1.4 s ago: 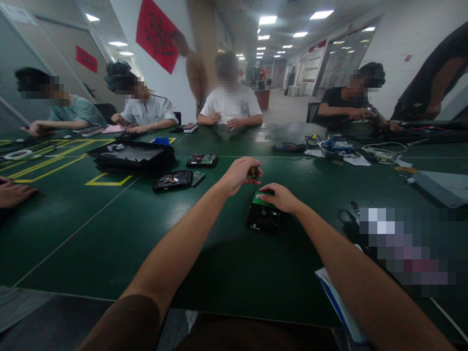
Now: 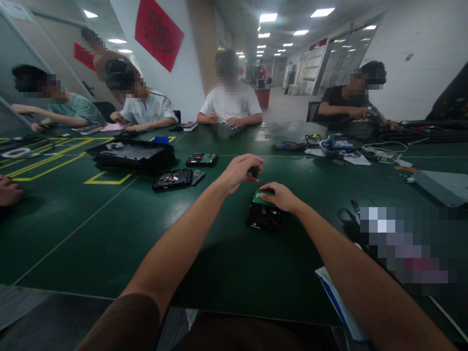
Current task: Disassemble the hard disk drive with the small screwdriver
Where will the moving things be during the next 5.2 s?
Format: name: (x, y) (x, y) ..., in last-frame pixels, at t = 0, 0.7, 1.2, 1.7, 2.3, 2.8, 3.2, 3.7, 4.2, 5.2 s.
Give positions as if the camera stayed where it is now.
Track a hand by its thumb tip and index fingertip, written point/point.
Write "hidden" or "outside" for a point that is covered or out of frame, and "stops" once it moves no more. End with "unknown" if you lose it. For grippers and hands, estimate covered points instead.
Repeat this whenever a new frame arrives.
left hand: (260, 162)/(263, 163) (258, 159)/(258, 161) (259, 160)/(261, 163) (258, 159)/(260, 162) (257, 159)/(257, 161) (258, 158)/(262, 162) (262, 159)/(263, 165) (262, 158)/(263, 169) (263, 161)/(263, 171) (258, 163)/(262, 174)

